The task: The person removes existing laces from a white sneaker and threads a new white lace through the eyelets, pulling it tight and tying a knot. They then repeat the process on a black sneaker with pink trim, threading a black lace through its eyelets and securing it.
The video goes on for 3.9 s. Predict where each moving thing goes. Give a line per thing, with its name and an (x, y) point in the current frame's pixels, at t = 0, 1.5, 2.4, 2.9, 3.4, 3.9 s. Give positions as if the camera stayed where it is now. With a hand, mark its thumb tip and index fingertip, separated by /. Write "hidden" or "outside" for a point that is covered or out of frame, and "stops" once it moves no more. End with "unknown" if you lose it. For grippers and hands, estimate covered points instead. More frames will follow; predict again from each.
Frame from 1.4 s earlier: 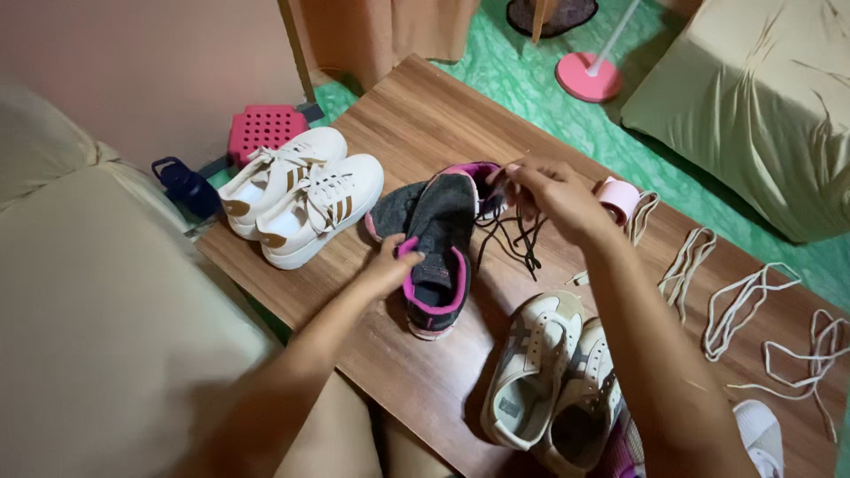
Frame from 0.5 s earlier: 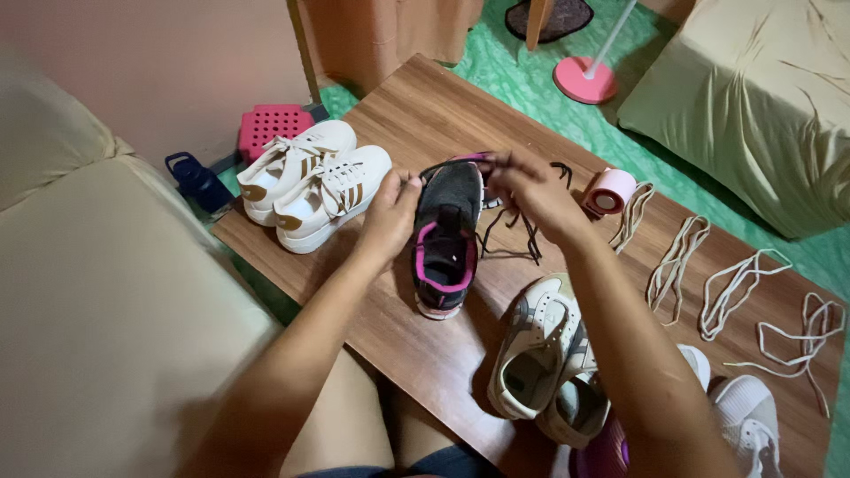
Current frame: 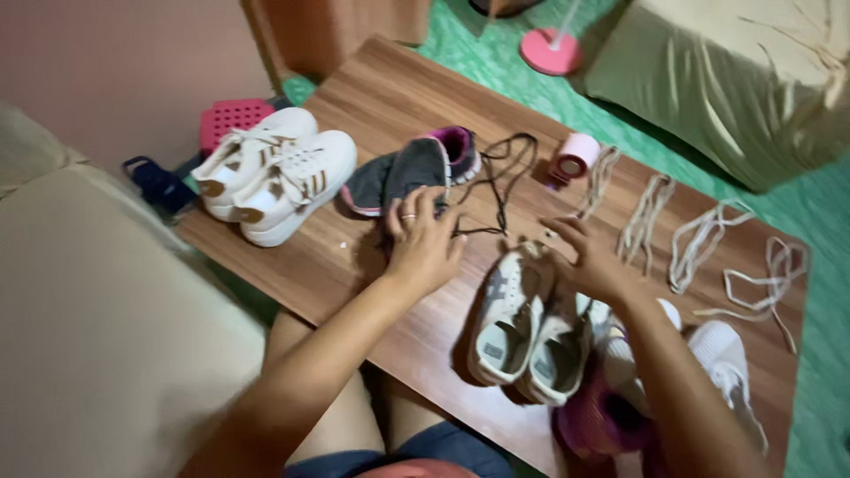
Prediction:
black sneaker with pink trim: (416, 193) (410, 216) (410, 216) (409, 226) (398, 200) (410, 223)
black shoelace: (471, 231) (429, 218) (429, 218) (390, 236) (374, 223) (408, 213)
wooden coffee table: (498, 239) (482, 255) (490, 240) stops
left hand: (462, 243)/(459, 215) (551, 332)/(540, 270) (543, 318)/(532, 269) (378, 255)/(386, 251) (367, 254)/(376, 220) (370, 186)/(372, 179)
right hand: (546, 251)/(540, 219) (793, 358)/(771, 367) (765, 291)/(810, 286) (414, 236)/(403, 194) (365, 233)/(371, 220) (439, 265)/(438, 266)

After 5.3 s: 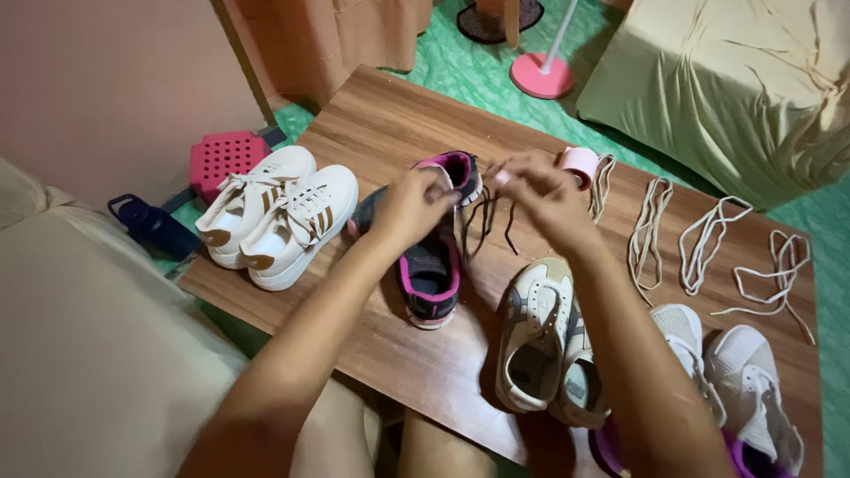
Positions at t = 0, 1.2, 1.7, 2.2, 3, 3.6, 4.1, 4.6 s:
black sneaker with pink trim: (430, 255) (426, 246) (420, 244) (414, 244) (407, 242) (413, 229) (412, 244) (414, 229)
black shoelace: (478, 210) (461, 226) (463, 232) (461, 228) (491, 231) (454, 237) (495, 238) (458, 231)
left hand: (455, 201)/(448, 194) (409, 227)/(402, 214) (405, 218)/(398, 209) (403, 219)/(398, 211) (401, 216)/(396, 215) stops
right hand: (496, 176)/(488, 167) (411, 198)/(406, 196) (417, 200)/(403, 201) (408, 206)/(401, 203) (409, 228)/(418, 219) (412, 337)/(409, 334) (421, 215)/(422, 219) (388, 304)/(388, 301)

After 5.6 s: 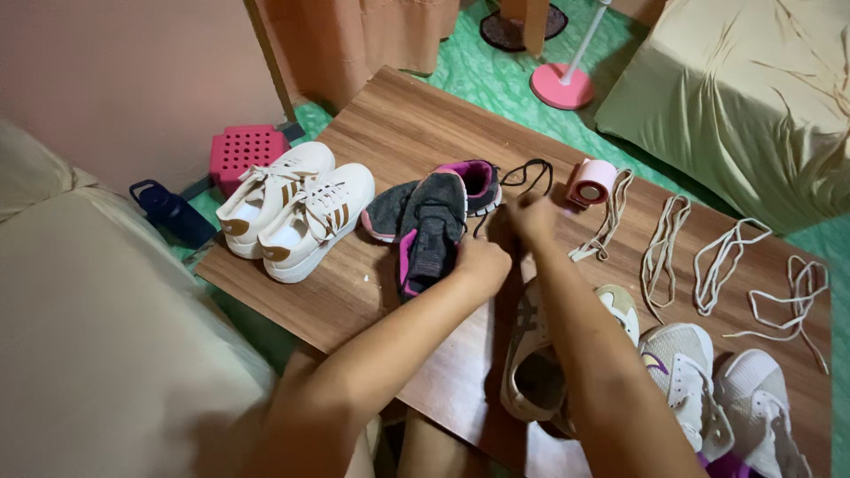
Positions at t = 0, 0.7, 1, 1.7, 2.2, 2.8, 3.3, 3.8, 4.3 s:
black sneaker with pink trim: (432, 235) (432, 235) (432, 235) (432, 235) (425, 260) (426, 259) (428, 262) (431, 254) (424, 257)
black shoelace: (481, 226) (507, 169) (474, 176) (463, 259) (430, 197) (430, 205) (432, 205) (421, 209) (434, 227)
left hand: (493, 266)/(491, 267) (481, 157)/(507, 167) (413, 96)/(433, 105) (432, 170)/(433, 165) (454, 236)/(453, 232) (447, 235)/(448, 219) (445, 230)/(445, 231) (436, 260)/(438, 262) (430, 246)/(424, 247)
right hand: (512, 197)/(519, 201) (572, 148)/(573, 144) (530, 194)/(529, 212) (475, 248)/(472, 240) (470, 218)/(469, 219) (460, 216)/(459, 218) (458, 224)/(458, 228) (459, 221)/(458, 222) (460, 230)/(457, 210)

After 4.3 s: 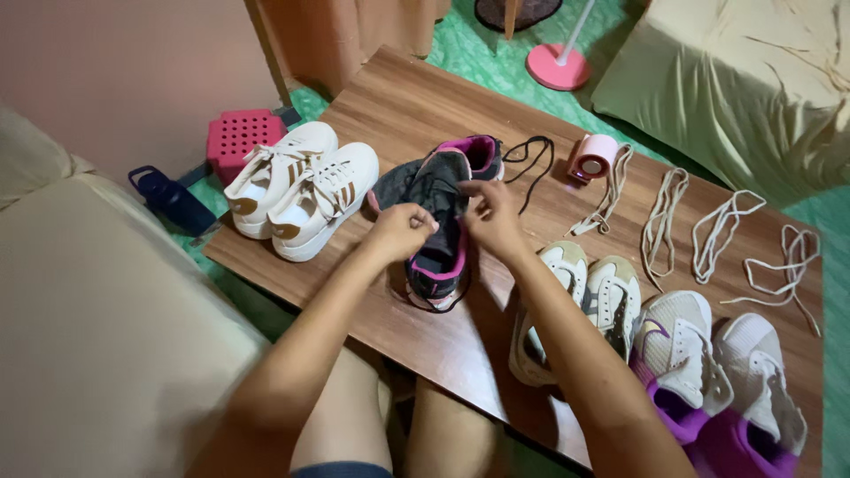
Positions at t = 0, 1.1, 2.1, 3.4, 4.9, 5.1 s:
black shoelace: (441, 206) (452, 247) (438, 238) (444, 234) (429, 257) (423, 272)
left hand: (438, 224)/(431, 226) (476, 308)/(475, 308) (436, 250)/(438, 241) (437, 227)/(447, 210) (409, 194)/(420, 181) (408, 184)/(418, 169)
right hand: (467, 208)/(464, 188) (493, 248)/(485, 241) (461, 244)/(452, 237) (461, 250)/(452, 243) (455, 258)/(446, 264) (445, 349)/(441, 360)

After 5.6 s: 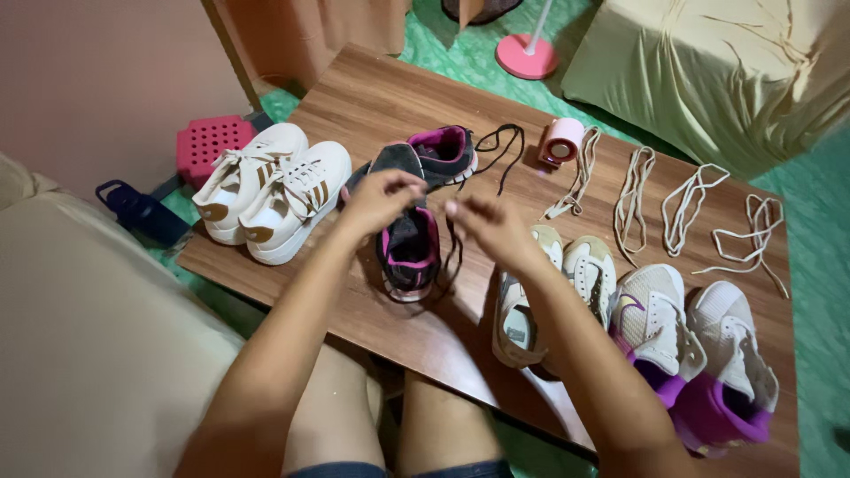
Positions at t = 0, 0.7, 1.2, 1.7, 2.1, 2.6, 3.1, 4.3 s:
black shoelace: (449, 246) (483, 205) (451, 256) (460, 257) (406, 223) (409, 213) (409, 216) (406, 229)
left hand: (417, 189)/(422, 182) (420, 240)/(422, 239) (396, 178)/(397, 168) (424, 191)/(426, 183) (404, 197)/(408, 192) (395, 192)/(395, 181) (398, 186)/(401, 178) (409, 233)/(393, 228)
right hand: (447, 212)/(442, 214) (576, 107)/(565, 108) (479, 278)/(473, 286) (431, 195)/(434, 195) (407, 247)/(410, 253) (393, 257)/(393, 253) (404, 265)/(402, 264) (401, 265)/(404, 266)

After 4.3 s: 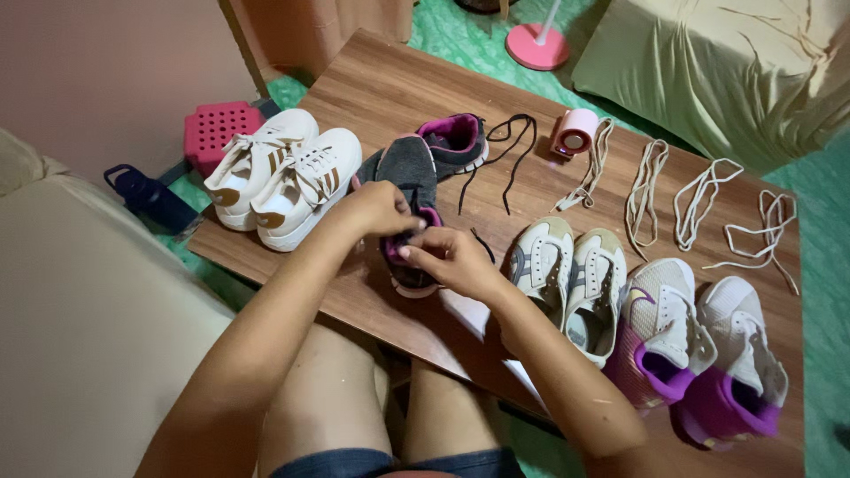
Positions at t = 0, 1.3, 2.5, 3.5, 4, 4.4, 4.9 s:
black shoelace: (414, 219) (441, 280) (403, 194) (398, 194) (404, 196) (426, 256) (410, 194)
left hand: (416, 223)/(400, 218) (384, 164)/(394, 175) (388, 183)/(386, 169) (390, 185)/(387, 176) (396, 192)/(393, 183) (393, 194)/(395, 185) (399, 193)/(394, 193)
right hand: (409, 255)/(412, 256) (437, 163)/(454, 134) (414, 197)/(414, 199) (407, 203)/(403, 194) (411, 211)/(415, 213) (480, 344)/(469, 343) (418, 217)/(425, 213)

